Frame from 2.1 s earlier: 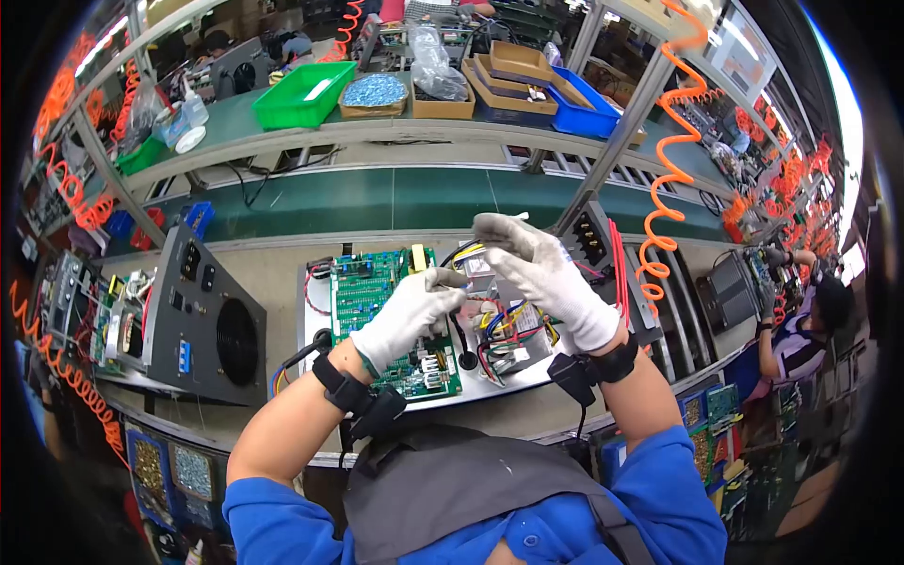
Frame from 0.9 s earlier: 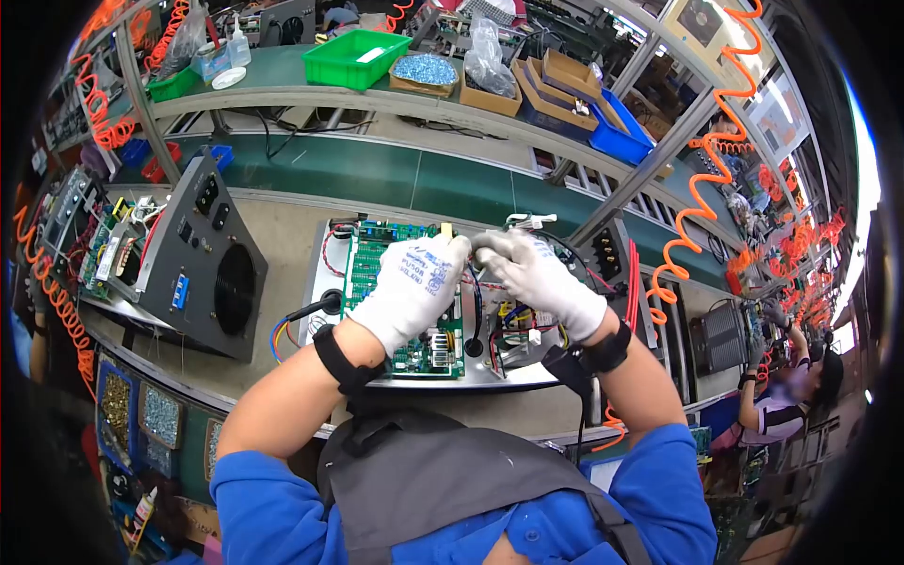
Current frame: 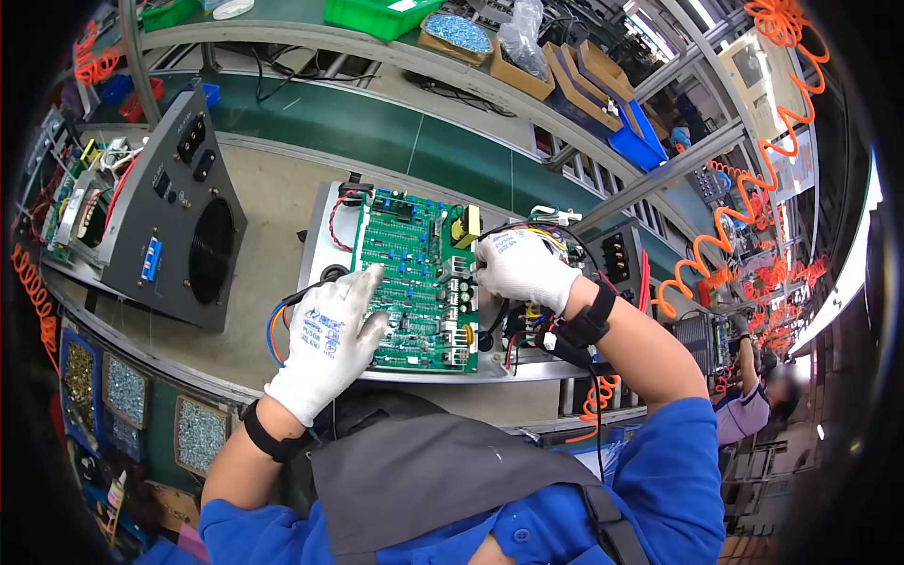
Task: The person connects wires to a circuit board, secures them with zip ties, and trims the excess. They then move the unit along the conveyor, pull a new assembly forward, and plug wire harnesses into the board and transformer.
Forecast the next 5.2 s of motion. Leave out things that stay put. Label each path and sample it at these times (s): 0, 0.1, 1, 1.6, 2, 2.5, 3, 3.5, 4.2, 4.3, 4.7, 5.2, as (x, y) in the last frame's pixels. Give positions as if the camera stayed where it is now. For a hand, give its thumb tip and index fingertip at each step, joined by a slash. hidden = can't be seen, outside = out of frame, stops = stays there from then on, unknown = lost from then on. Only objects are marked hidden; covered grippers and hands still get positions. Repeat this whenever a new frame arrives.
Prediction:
blue and black wire lead: (503, 309) (502, 309) (504, 308) (504, 291) stops
red and black twisted wire with white plug: hidden hidden hidden hidden (604, 264) (558, 252) (554, 255) (568, 261) (528, 274) (530, 275) (527, 280) (529, 282)
red and black twisted wire with white plug: hidden hidden hidden hidden (585, 225) (598, 219) (615, 216) (575, 177) (515, 191) (502, 189) (488, 196) (484, 199)
left hand: (380, 322)/(379, 271) (376, 321)/(375, 273) (379, 317)/(383, 284) (546, 240)/(530, 222) (612, 183)/(598, 161) (592, 238)/(580, 243) (592, 251)/(586, 254) (570, 202)/(562, 208) (513, 214)/(505, 232) (501, 213)/(496, 231) (486, 215)/(481, 239) (481, 220)/(480, 241)
right hand: (484, 275)/(487, 269) (484, 275)/(488, 268) (491, 266)/(496, 260) (589, 296)/(586, 288) (647, 258)/(633, 244) (580, 290)/(576, 271) (627, 367)/(612, 349) (611, 227)/(598, 229) (586, 261)/(588, 265) (593, 263)/(594, 265) (596, 268)/(600, 275) (592, 267)/(597, 274)

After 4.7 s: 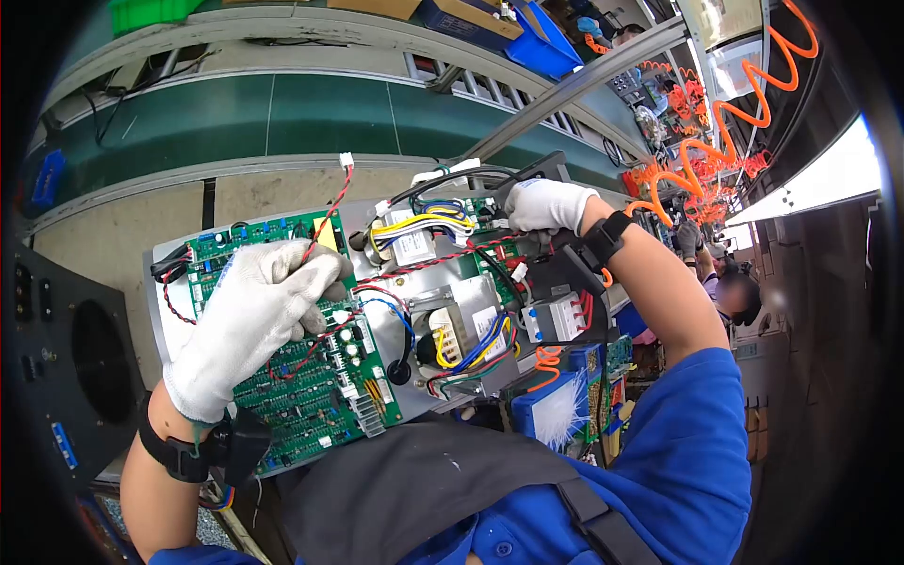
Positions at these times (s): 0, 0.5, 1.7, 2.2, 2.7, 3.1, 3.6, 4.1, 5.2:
red and black twisted wire with white plug: (326, 220) (325, 220) hidden (455, 237) (448, 247) (444, 252) (468, 239) (468, 239) hidden
yellow and blue harness with white connector: (421, 222) (421, 222) (421, 222) (431, 190) (352, 165) (347, 166) (366, 155) (443, 170) (416, 186)
black and white cable with white connector: (503, 271) (503, 271) (503, 271) (503, 271) (503, 271) (503, 271) (503, 271) (503, 271) (590, 283)
left hand: (333, 252)/(341, 279) (330, 257)/(342, 280) (523, 327)/(513, 316) (426, 217)/(432, 150) (372, 187)/(373, 190) (372, 185)/(376, 188) (397, 181)/(358, 199) (491, 180)/(473, 169) (516, 276)/(489, 277)
right hand: (518, 225)/(525, 231) (513, 224)/(521, 230) (531, 333)/(511, 319) (500, 203)/(506, 201) (490, 203)/(498, 206) (484, 205)/(487, 204) (514, 221)/(509, 217) (561, 240)/(557, 239) (588, 287)/(585, 280)

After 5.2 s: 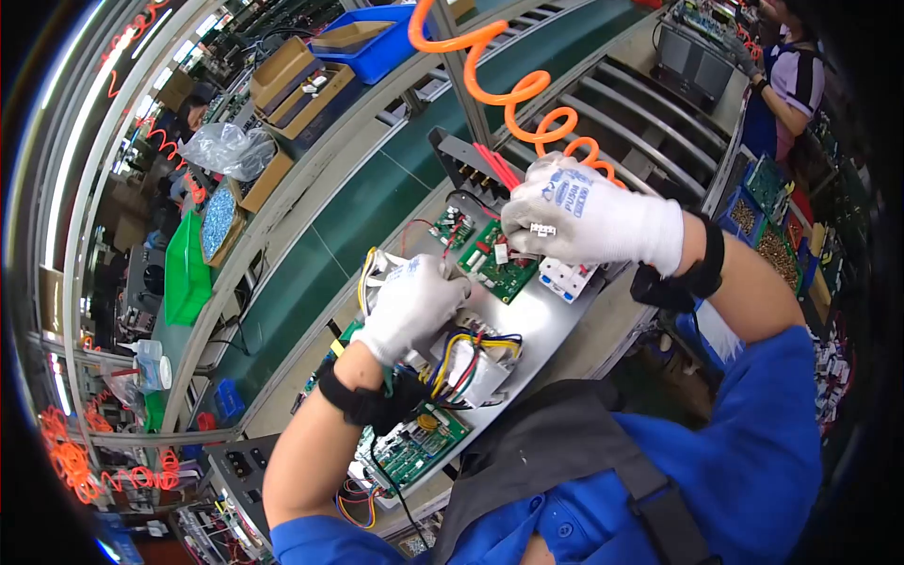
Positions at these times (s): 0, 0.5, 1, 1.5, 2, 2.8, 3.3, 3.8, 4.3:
red, green and black harness with white connector: hidden hidden hidden hidden hidden (464, 402) (499, 317) (429, 253) (449, 278)
black and white cable with white connector: (538, 230) (530, 238) (528, 238) (527, 242) (524, 223) (508, 280) stops
left hand: (460, 286)/(450, 298) (468, 290)/(465, 296) (477, 277)/(465, 293) (468, 278)/(450, 289) (479, 275)/(460, 283) (460, 412)/(442, 407) (460, 351)/(457, 306) (440, 291)/(431, 262) (441, 299)/(435, 288)
right hand: (519, 249)/(520, 237) (521, 235)/(524, 223) (523, 234)/(525, 226) (523, 229)/(514, 219) (515, 233)/(509, 220) (554, 367)/(533, 334) (543, 383)/(514, 277) (490, 188)/(453, 226) (436, 227)/(439, 237)

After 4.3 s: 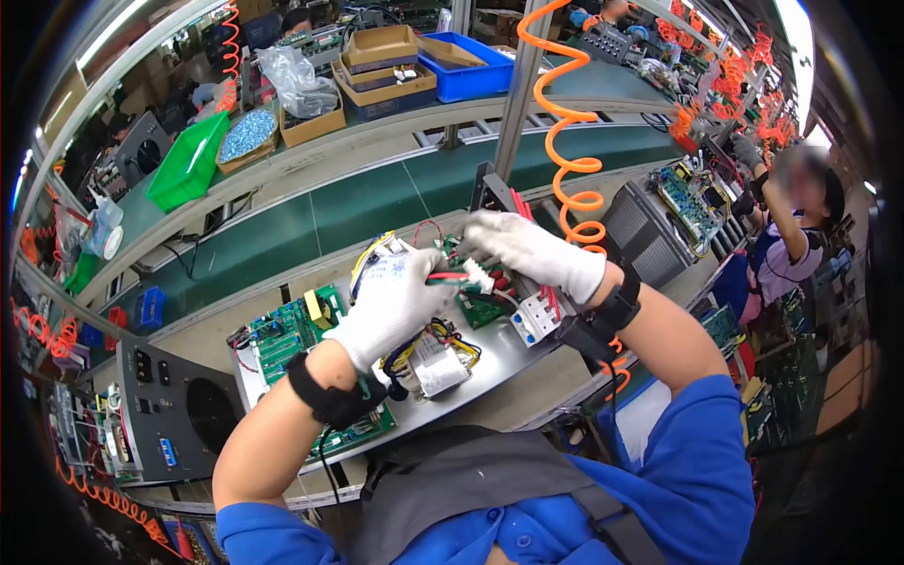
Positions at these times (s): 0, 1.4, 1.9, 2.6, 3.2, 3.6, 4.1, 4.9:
red, green and black harness with white connector: (452, 278) (429, 339) (429, 341) (429, 333) (423, 321) (433, 238) (481, 234) (460, 270)
left hand: (446, 288)/(441, 279) (438, 329)/(440, 320) (437, 323)/(441, 318) (437, 328)/(438, 316) (430, 318)/(437, 307) (424, 254)/(415, 252) (504, 241)/(494, 234) (469, 281)/(454, 274)
right hand: (472, 229)/(460, 242) (471, 263)/(466, 259) (461, 263)/(457, 262) (461, 269)/(456, 265) (474, 297)/(447, 282) (502, 241)/(472, 209) (503, 237)/(496, 228) (527, 240)/(516, 206)

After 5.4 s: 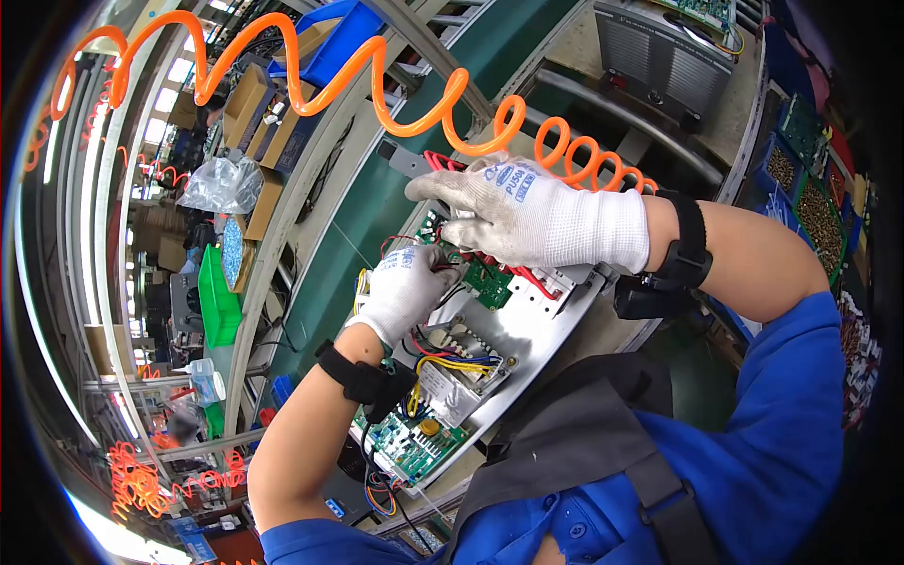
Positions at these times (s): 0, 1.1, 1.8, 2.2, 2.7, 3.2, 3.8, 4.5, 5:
yellow and blue harness with white connector: (360, 288) (360, 288) (360, 288) (360, 288) (360, 288) (360, 288) (360, 288) (360, 288) (327, 290)
red, green and black harness with white connector: (444, 267) (420, 334) (426, 317) (424, 332) (425, 324) (430, 322) hidden hidden hidden
white sleeved cable with small plug: (382, 287) (382, 287) (382, 287) (382, 287) (382, 287) (382, 287) (382, 287) (365, 295) (376, 289)
left hand: (456, 275)/(442, 270) (457, 273)/(433, 263) (423, 332)/(421, 318) (459, 275)/(436, 272) (460, 275)/(436, 271) (461, 276)/(446, 268) (371, 432)/(374, 407) (315, 330)/(302, 315) (331, 304)/(325, 287)
right hand: (454, 224)/(420, 188) (457, 228)/(428, 194) (450, 255)/(452, 245) (510, 301)/(481, 289) (512, 289)/(474, 278) (509, 286)/(473, 276) (469, 332)/(486, 307) (387, 303)/(387, 276) (370, 250)/(370, 236)

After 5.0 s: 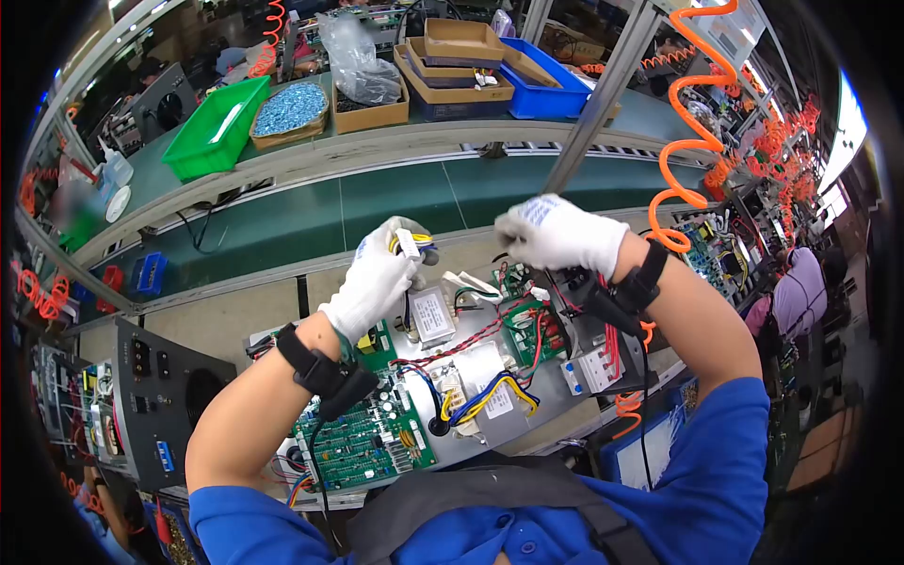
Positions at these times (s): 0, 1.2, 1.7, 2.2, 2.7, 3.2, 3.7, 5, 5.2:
yellow and blue harness with white connector: (411, 244) (442, 287) (464, 280) (475, 296) (474, 305) (478, 325) (471, 331) (422, 308) (413, 318)
white sleeved cable with small plug: (473, 285) (531, 249) (554, 312) (533, 307) (518, 303) (449, 279) (451, 270) (509, 260) (514, 251)
left hand: (422, 262)/(423, 242) (455, 294)/(444, 278) (472, 306)/(469, 284) (470, 294)/(483, 267) (480, 310)/(472, 293) (476, 333)/(478, 318) (477, 339)/(488, 324) (419, 321)/(426, 294) (412, 329)/(421, 301)
right hand: (513, 257)/(512, 247) (558, 162)/(545, 147) (542, 269)/(529, 268) (507, 309)/(512, 306) (486, 286)/(480, 289) (446, 250)/(425, 239) (457, 232)/(454, 225) (497, 176)/(482, 172) (498, 201)/(487, 193)

